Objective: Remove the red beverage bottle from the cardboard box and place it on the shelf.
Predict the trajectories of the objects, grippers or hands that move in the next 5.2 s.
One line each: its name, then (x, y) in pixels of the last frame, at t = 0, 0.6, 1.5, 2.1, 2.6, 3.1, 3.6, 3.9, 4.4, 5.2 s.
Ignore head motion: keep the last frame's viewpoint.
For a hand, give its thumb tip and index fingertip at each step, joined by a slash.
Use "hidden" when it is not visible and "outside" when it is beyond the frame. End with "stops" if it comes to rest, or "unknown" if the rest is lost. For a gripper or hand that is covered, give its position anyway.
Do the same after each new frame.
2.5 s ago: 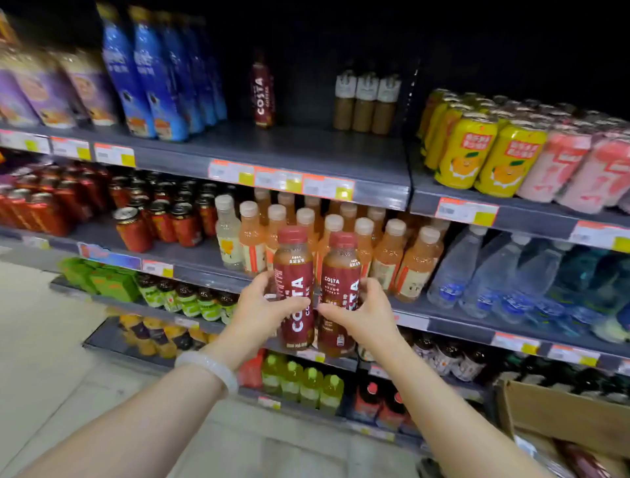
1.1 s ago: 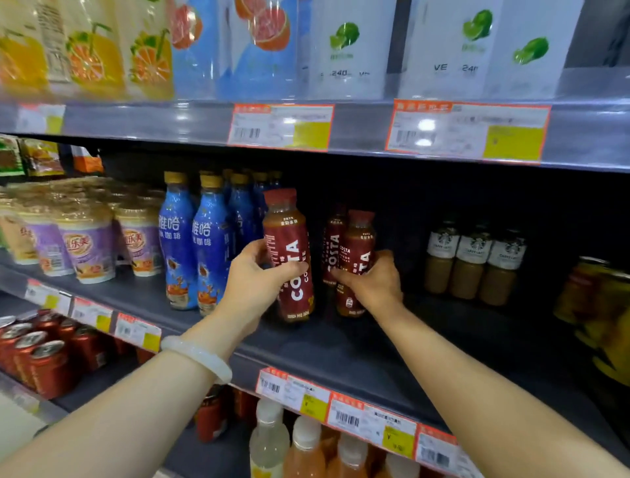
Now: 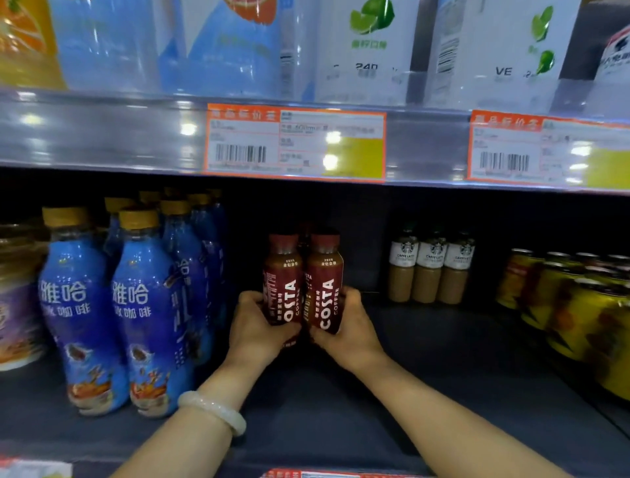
left hand: (300, 326)/(270, 294) (295, 321)/(264, 291) (291, 321)/(269, 297) (350, 319)/(332, 272) outside unknown
right hand: (308, 329)/(330, 288) (305, 324)/(330, 286) (307, 322)/(334, 281) (359, 353)/(369, 299) outside unknown

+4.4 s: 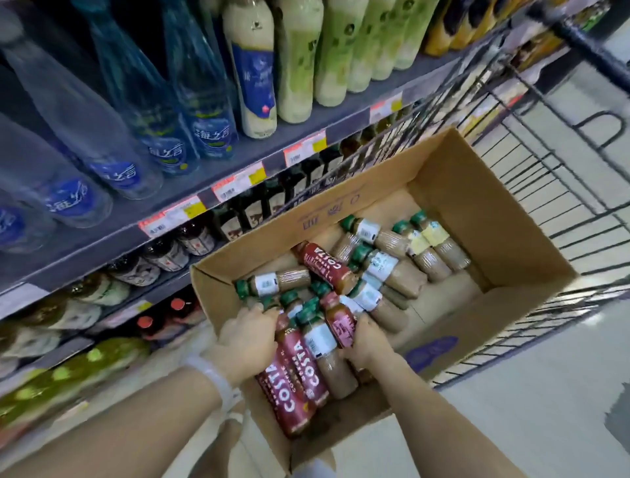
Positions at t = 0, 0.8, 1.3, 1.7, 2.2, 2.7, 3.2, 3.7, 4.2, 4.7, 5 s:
red Costa coffee bottle: (281, 386) (280, 379) (281, 375) (290, 376) (202, 380) outside hidden hidden hidden hidden hidden
red Costa coffee bottle: (342, 323) (342, 338) (347, 337) (339, 341) (260, 341) outside hidden hidden hidden hidden hidden
left hand: (276, 338)/(274, 317) (292, 365)/(251, 356) (292, 371)/(249, 360) (307, 364)/(266, 358) (235, 371)/(171, 347) outside unknown
right hand: (335, 349)/(359, 319) (340, 352)/(340, 331) (338, 353)/(342, 328) (325, 364)/(331, 332) (257, 370)/(254, 327) outside unknown

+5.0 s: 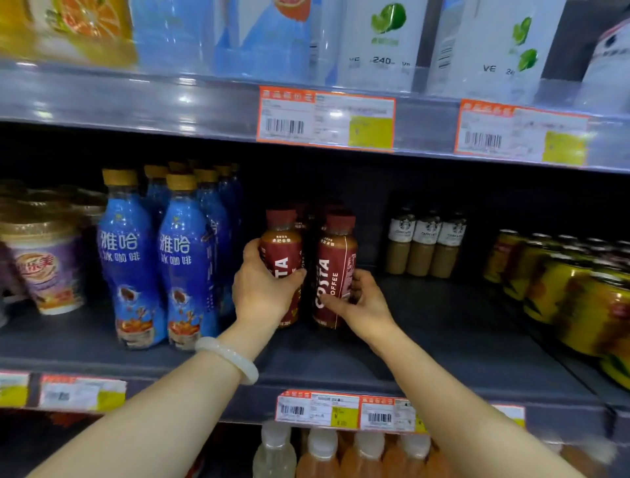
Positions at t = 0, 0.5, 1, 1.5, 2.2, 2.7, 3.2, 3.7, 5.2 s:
red Costa coffee bottle: (282, 268) (289, 265) (292, 264) (293, 263) (293, 263) (291, 269) stops
left hand: (304, 267)/(268, 238) (309, 286)/(270, 240) (304, 308)/(279, 277) (306, 307)/(279, 273) (304, 304)/(277, 275) (329, 292)/(313, 246) outside outside outside
right hand: (319, 296)/(340, 269) (318, 298)/(340, 269) (317, 300)/(339, 269) (319, 298)/(340, 269) (320, 304)/(340, 274) (350, 303)/(366, 266) outside outside outside

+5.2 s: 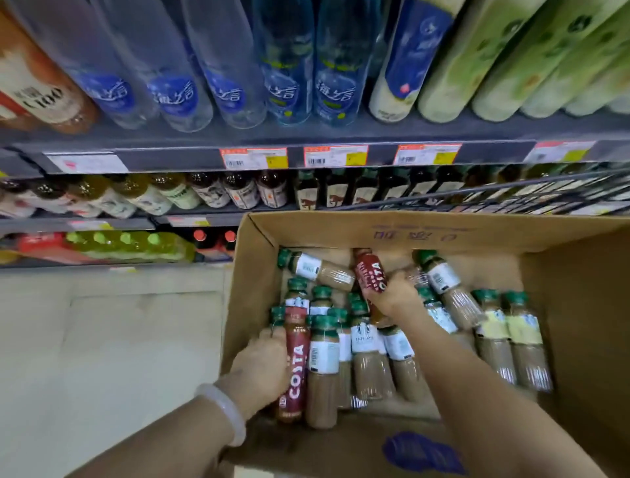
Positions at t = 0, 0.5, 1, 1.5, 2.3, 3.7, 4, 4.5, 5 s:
red Costa coffee bottle: (293, 365) (293, 362) (291, 338) outside hidden hidden hidden hidden hidden
red Costa coffee bottle: (373, 284) (378, 299) (382, 329) (30, 311) hidden hidden hidden hidden hidden
left hand: (294, 357)/(286, 328) (310, 390)/(279, 358) (310, 366)/(293, 338) outside unknown
right hand: (363, 290)/(394, 278) (362, 301)/(374, 297) (361, 338)/(385, 322) outside/(22, 302) unknown

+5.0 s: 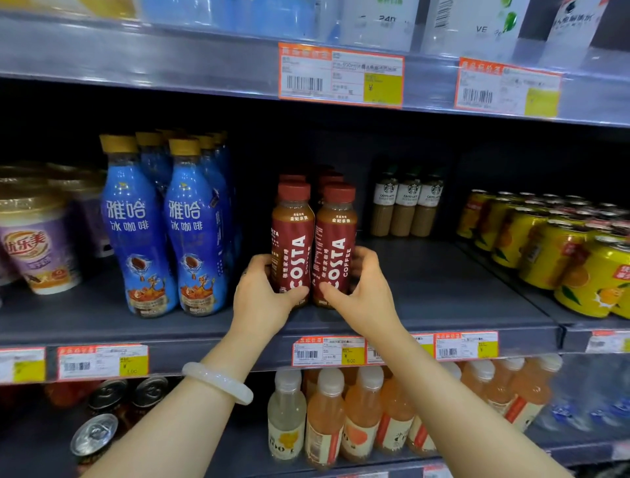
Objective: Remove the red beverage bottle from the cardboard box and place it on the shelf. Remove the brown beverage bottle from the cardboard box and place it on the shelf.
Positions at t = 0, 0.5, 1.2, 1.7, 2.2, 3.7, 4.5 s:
left hand: (306, 286)/(276, 253) (307, 285)/(277, 254) (401, 356)/(407, 305) outside outside outside outside
right hand: (317, 283)/(346, 247) (317, 283)/(346, 247) (408, 336)/(415, 296) outside outside outside outside

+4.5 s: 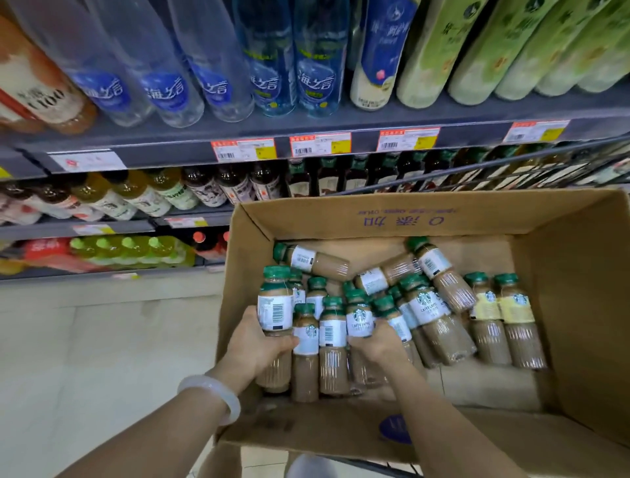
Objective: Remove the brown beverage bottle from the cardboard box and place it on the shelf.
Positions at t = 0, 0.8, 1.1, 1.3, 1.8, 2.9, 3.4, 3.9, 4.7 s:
brown Starbucks bottle with green cap: (276, 329) outside outside outside hidden outside outside outside outside
brown Starbucks bottle with green cap: (362, 336) outside outside hidden hidden outside outside outside outside
left hand: (300, 344)/(275, 315) outside outside outside unknown
right hand: (344, 340)/(361, 333) outside/(34, 253) outside unknown

